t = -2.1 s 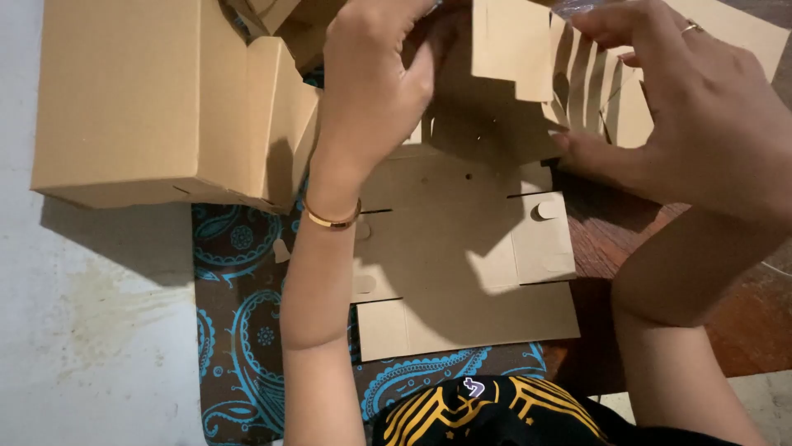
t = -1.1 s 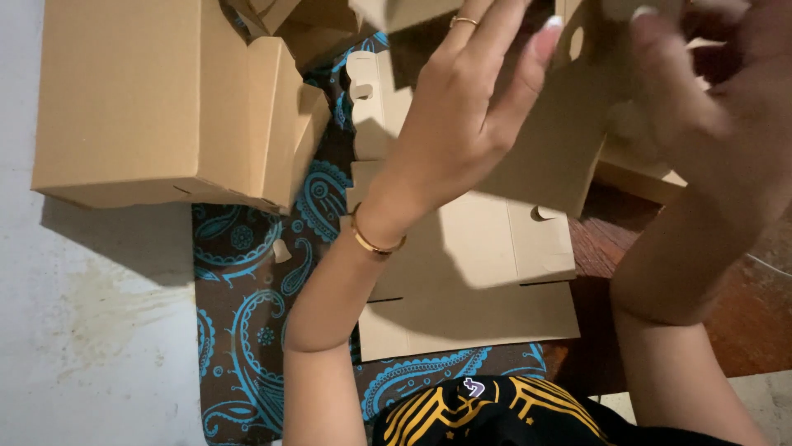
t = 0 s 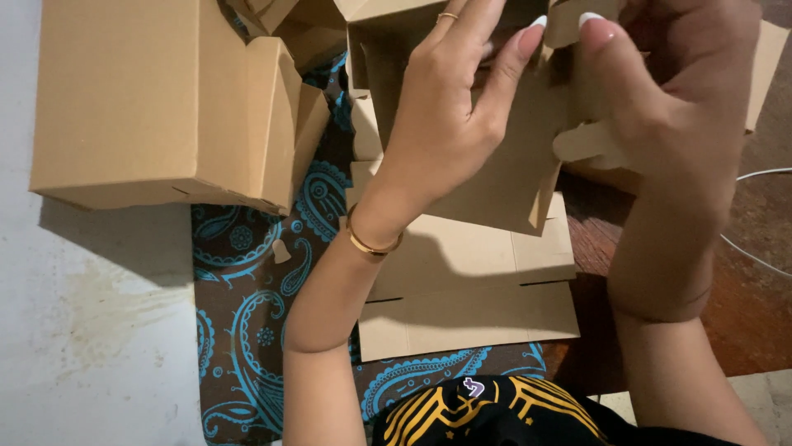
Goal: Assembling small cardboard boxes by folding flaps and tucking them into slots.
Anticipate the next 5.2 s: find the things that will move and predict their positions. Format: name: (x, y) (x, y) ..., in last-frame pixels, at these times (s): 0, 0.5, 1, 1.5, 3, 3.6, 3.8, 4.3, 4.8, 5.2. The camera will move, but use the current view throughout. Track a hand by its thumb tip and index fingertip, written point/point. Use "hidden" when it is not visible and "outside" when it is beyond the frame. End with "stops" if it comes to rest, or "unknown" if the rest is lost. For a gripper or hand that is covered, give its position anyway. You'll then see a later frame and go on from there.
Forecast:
small brown cardboard box with scalloped lid: (520, 111) (515, 92) (527, 123) (551, 99) (489, 99) (489, 117) (489, 111) (501, 98) (496, 104) (483, 117)
left hand: (532, 34)/outside (517, 39)/outside (535, 74)/outside (453, 19)/outside (488, 142)/outside (484, 153)/(550, 6) (487, 146)/(547, 5) (476, 66)/outside (460, 19)/(432, 47) (482, 20)/(452, 49)
right hand: (595, 17)/(618, 56) (564, 1)/outside (559, 25)/(564, 2) (677, 0)/(680, 24) outside/(528, 13) (592, 8)/(578, 42) (583, 1)/(582, 43) outside/(602, 37) outside/(540, 34) (488, 27)/(499, 32)

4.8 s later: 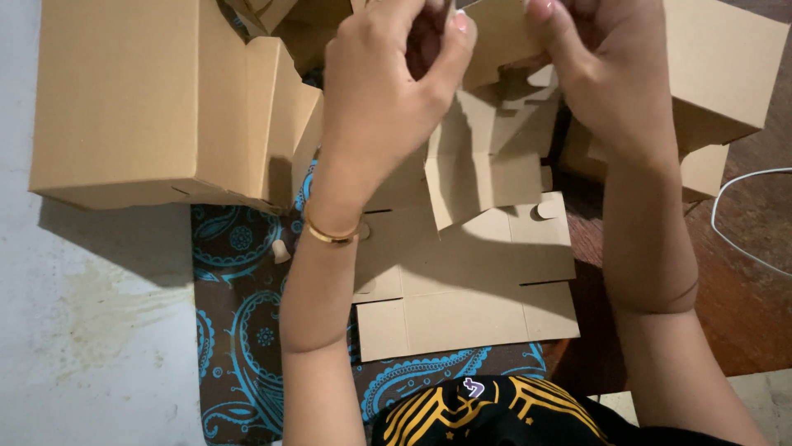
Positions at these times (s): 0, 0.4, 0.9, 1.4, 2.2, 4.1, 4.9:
small brown cardboard box with scalloped lid: (495, 105) (482, 118) (481, 124) (490, 112) (489, 112) (531, 50) (462, 56)
left hand: (459, 21)/(431, 48) (481, 21)/(451, 50) (499, 13)/(469, 50) (499, 12)/(475, 48) (512, 23)/outside (584, 145)/(560, 38) outside/(377, 48)
right hand: outside/(539, 35) (487, 28)/(498, 33) (492, 23)/(495, 25) (502, 33)/(506, 21) (504, 36)/(495, 28) (768, 3)/outside (427, 259)/(421, 246)

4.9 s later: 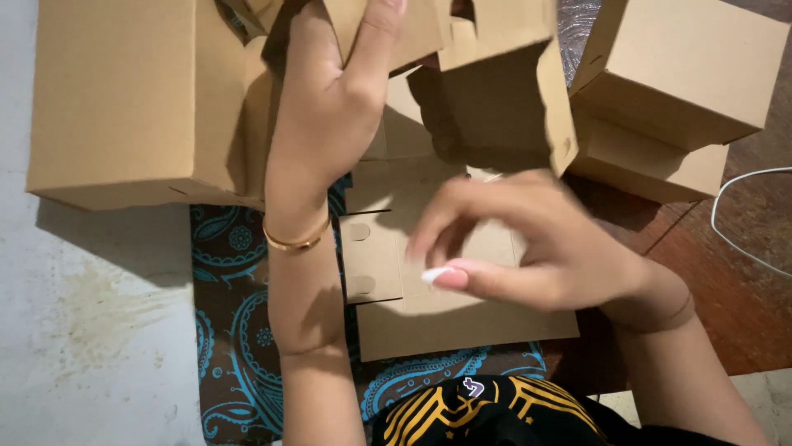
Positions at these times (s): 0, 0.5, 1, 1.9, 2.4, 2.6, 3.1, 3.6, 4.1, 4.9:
small brown cardboard box with scalloped lid: (464, 56) (489, 69) (460, 81) (467, 123) (452, 141) stops
left hand: outside/(378, 48) (466, 8)/(423, 19) (524, 60)/(541, 11) (447, 19)/(434, 12) (454, 32)/(455, 12) (452, 38)/(455, 12) (462, 43)/(464, 10) (464, 47)/(457, 11) (464, 41)/(459, 11) (464, 47)/outside

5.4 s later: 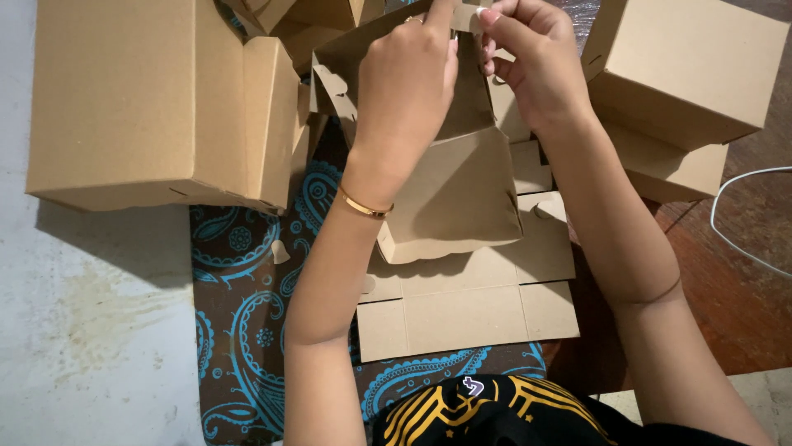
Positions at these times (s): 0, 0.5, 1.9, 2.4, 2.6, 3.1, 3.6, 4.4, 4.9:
small brown cardboard box with scalloped lid: (443, 136) (443, 136) (445, 134) (464, 105) (465, 117) (484, 197) (490, 210) (498, 203) (484, 212)
left hand: (450, 42)/outside (453, 42)/(456, 0) (485, 64)/outside unknown
right hand: (480, 16)/(486, 34) (479, 16)/(486, 6) (485, 11)/outside outside outside/(510, 22) (430, 122)/(444, 143) (445, 122)/(476, 150) (485, 105)/(492, 117) (441, 138)/(442, 128)

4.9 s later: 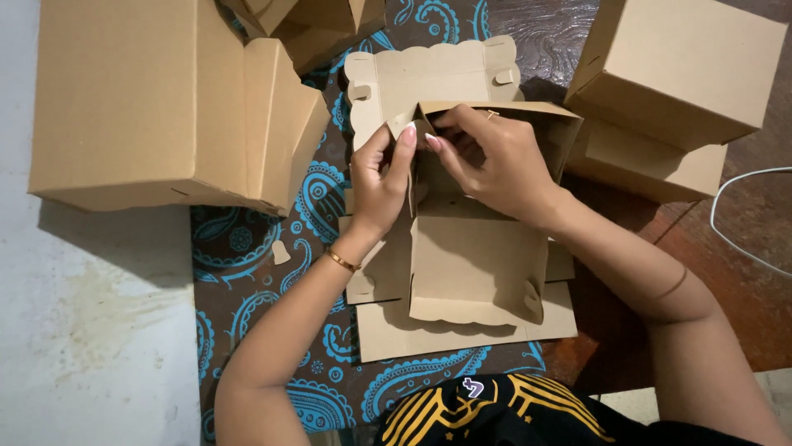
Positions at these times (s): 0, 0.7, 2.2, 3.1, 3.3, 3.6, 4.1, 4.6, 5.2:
left hand: (411, 128)/(408, 162) (427, 148)/(416, 180) (406, 138)/(412, 162) (416, 134)/(417, 164) (414, 139)/(414, 174) (413, 135)/(414, 169) (407, 133)/(411, 156) (383, 139)/(394, 151) (404, 161)/(402, 172)
right hand: (440, 140)/(441, 130) (442, 142)/(444, 144) (431, 149)/(423, 132) (438, 150)/(421, 128) (439, 150)/(427, 130) (436, 150)/(425, 131) (442, 152)/(422, 134) (433, 156)/(418, 119) (430, 181)/(419, 149)

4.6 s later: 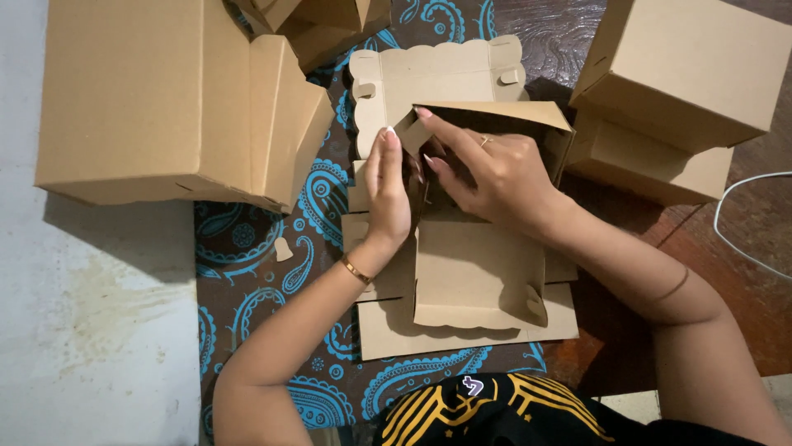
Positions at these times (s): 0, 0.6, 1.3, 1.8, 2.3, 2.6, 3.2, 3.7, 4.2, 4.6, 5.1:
small brown cardboard box with scalloped lid: (483, 218) (485, 223) (469, 205) (459, 192) (456, 188) (456, 189) (461, 167) (476, 186) (470, 134) (439, 121) (430, 115)
left hand: (389, 137)/(400, 149) (410, 159)/(408, 171) (397, 127)/(407, 98) (387, 115)/(388, 104) (387, 110)/(393, 110) (385, 111)/(393, 109) (405, 119)/(410, 116) (389, 114)/(406, 110) (371, 106)/(391, 100) (390, 131)/(385, 107) (371, 115)/(371, 96)
right hand: (439, 155)/(425, 117) (435, 179)/(425, 148) (463, 146)/(449, 138) (487, 94)/(495, 94) (499, 329)/(466, 250) (476, 286)/(476, 283) (507, 182)/(523, 174) (565, 283)/(487, 172) (525, 156)/(531, 85) (507, 130)/(546, 78) (488, 95)/(478, 82)

